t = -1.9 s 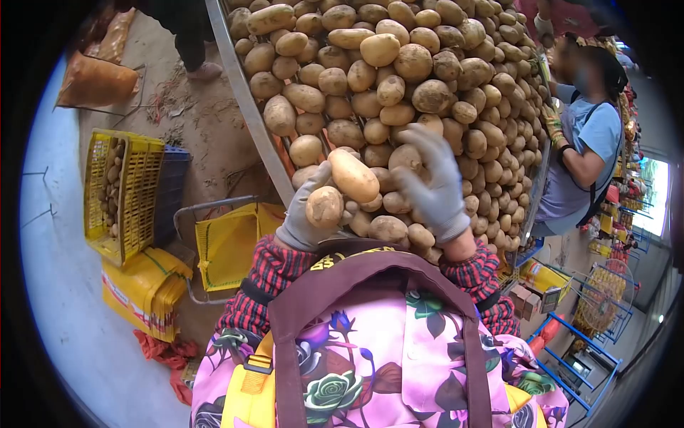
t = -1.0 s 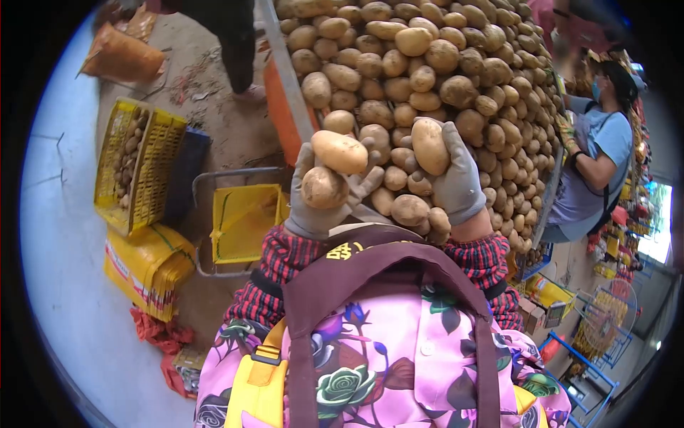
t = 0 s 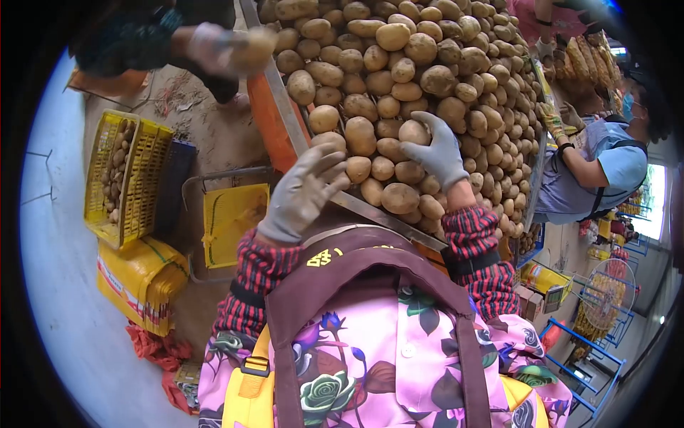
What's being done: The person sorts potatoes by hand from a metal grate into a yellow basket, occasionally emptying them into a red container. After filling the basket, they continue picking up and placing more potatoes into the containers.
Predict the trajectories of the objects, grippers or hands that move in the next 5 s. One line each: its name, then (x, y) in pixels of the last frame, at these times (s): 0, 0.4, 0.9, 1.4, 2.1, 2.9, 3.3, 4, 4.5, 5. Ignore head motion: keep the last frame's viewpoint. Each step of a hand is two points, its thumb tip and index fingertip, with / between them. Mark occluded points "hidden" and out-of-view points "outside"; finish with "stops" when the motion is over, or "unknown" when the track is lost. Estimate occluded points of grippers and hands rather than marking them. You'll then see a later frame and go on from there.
round tan potato: (415, 134) (391, 162) (328, 196) (353, 220) hidden hidden hidden hidden hidden hidden
large brown potato: (401, 198) (399, 197) (397, 195) (394, 180) hidden hidden hidden hidden hidden hidden
large oval potato: (360, 136) (360, 136) (360, 136) (360, 136) (356, 132) (351, 215) (293, 200) (347, 201) (243, 213) hidden
plump tan potato: (328, 144) (328, 144) (328, 144) (328, 144) (328, 144) (328, 144) (347, 136) (364, 175) hidden hidden
round pale potato: (324, 119) (324, 119) (324, 119) (324, 119) (324, 119) (324, 119) (324, 119) (324, 119) (309, 152) (295, 188)
left hand: (308, 155)/(331, 149) (374, 134)/(399, 143) (317, 165)/(335, 167) (352, 184)/(379, 178) (232, 215)/(241, 208) (328, 180)/(363, 185) (270, 174)/(296, 169) (338, 155)/(363, 152) (230, 215)/(238, 206) (273, 157)/(291, 154)
right hand: (402, 149)/(412, 117) (378, 175)/(389, 139) (399, 207)/(399, 176) (404, 170)/(389, 158) (354, 147)/(367, 121) (362, 148)/(361, 135) (354, 124)/(340, 113) (358, 148)/(358, 151) (319, 134)/(309, 118) (356, 112)/(357, 92)

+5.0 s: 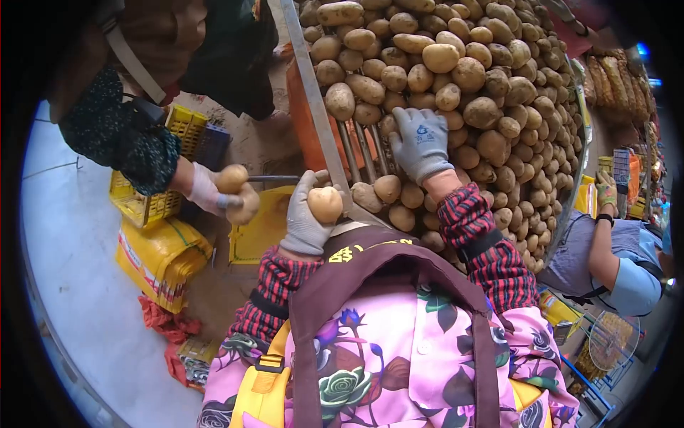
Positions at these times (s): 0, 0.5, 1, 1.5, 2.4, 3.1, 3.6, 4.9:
round pale potato: (325, 204) (337, 211) (341, 221) (330, 217) (267, 251) hidden hidden hidden
rough brown potato: (391, 128) (414, 153) (357, 188) (339, 182) (263, 226) hidden hidden hidden
oblong tan potato: (340, 102) (340, 102) (345, 105) (391, 157) (327, 200) hidden hidden hidden
long tan potato: (366, 89) (366, 89) (366, 89) (366, 89) (366, 89) (396, 130) (421, 167) hidden
left hand: (305, 173)/(324, 172) (325, 174)/(350, 173) (334, 178)/(361, 168) (310, 170)/(347, 163) (238, 226)/(264, 216) (366, 128)/(378, 100) (435, 194)/(425, 158) (255, 213)/(282, 204)
right hand: (395, 136)/(397, 115) (425, 159)/(404, 122) (348, 113)/(345, 96) (395, 176)/(384, 136) (320, 185)/(306, 180) (449, 215)/(446, 205) (424, 166)/(423, 145) (327, 206)/(325, 186)

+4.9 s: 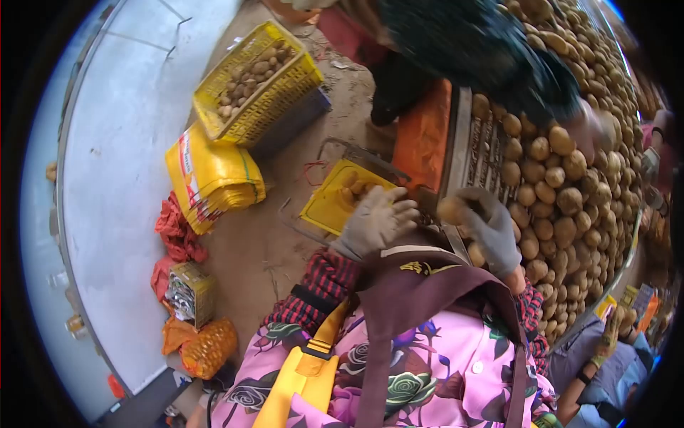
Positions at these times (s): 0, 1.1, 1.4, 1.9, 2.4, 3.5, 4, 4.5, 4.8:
slender pale potato: hidden (519, 295) (521, 300) (541, 259) (487, 236) (499, 279) (438, 260) (410, 241) (416, 261)
lumpy tan potato: hidden hidden hidden hidden (504, 229) (529, 229) hidden hidden hidden
rough oval potato: hidden hidden hidden hidden hidden hidden (481, 204) (482, 209) (446, 224)
left hand: (372, 185)/(400, 191) (507, 239)/(507, 213) (513, 242)/(510, 218) (538, 250)/(537, 251) (485, 202)/(496, 213) (525, 248)/(529, 257) (458, 224)/(465, 228) (413, 199)/(431, 203) (428, 215)/(447, 214)
right hand: (461, 212)/(461, 196) (513, 308)/(518, 299) (522, 299)/(527, 291) (536, 267)/(556, 244) (501, 260)/(513, 236) (535, 250)/(537, 225) (487, 191)/(483, 175) (500, 197)/(474, 194) (465, 202)/(440, 207)

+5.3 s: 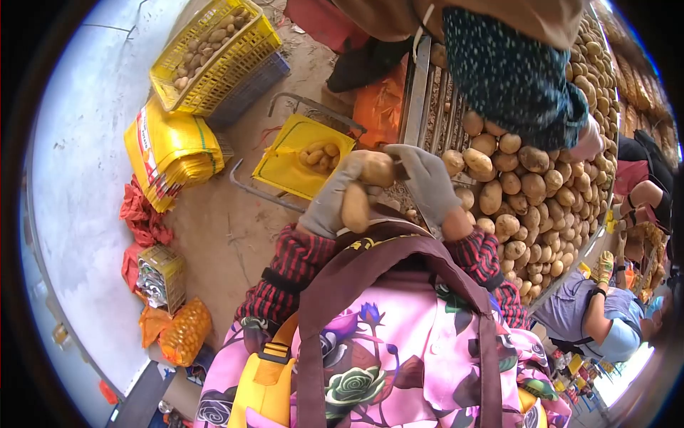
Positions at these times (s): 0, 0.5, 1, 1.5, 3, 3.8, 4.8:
large pale potato: hidden (475, 161) (478, 158) (471, 193) (419, 209) (411, 205) (346, 213)
oval pale potato: hidden hidden hidden hidden (448, 190) (432, 178) (351, 179)
round tan potato: hidden (539, 190) (539, 190) (539, 190) (538, 189) (497, 204) (413, 170)
left hand: (355, 160)/(374, 159) (379, 149)/(381, 141) (478, 165)/(480, 141) (472, 166)/(480, 175) (436, 160)/(466, 180) (411, 154)/(445, 174) (324, 163)/(367, 159)
right hand: (401, 161)/(395, 149) (496, 202)/(505, 191) (482, 205)/(499, 185) (493, 201)/(495, 188) (522, 192)/(538, 177) (519, 199)/(504, 187) (413, 139)/(393, 144)

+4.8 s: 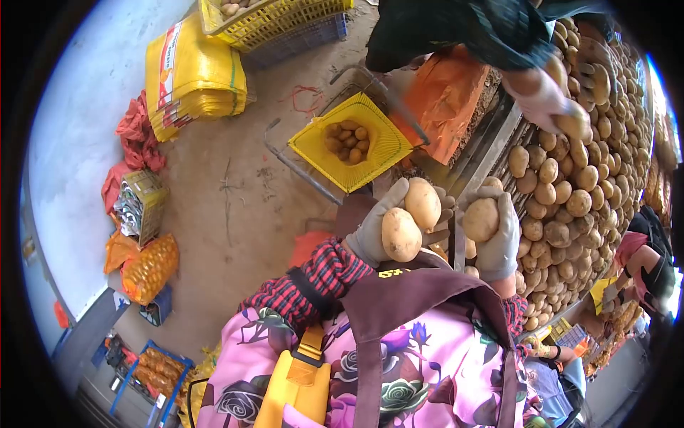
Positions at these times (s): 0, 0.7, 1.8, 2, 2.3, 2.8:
large pale potato: (401, 234) (376, 216) (344, 157) (344, 148) hidden hidden
oval pale potato: (422, 204) (398, 182) (355, 134) (355, 131) hidden hidden
round tan potato: (481, 219) (427, 203) (386, 138) hidden hidden hidden
left hand: (400, 176)/(444, 190) (382, 158)/(414, 180) (343, 115)/(365, 126) (342, 118)/(353, 126) (324, 130)/(335, 133) (275, 172)/(283, 168)
right hand: (500, 196)/(475, 187) (484, 209)/(497, 190) (476, 205)/(504, 195) stops

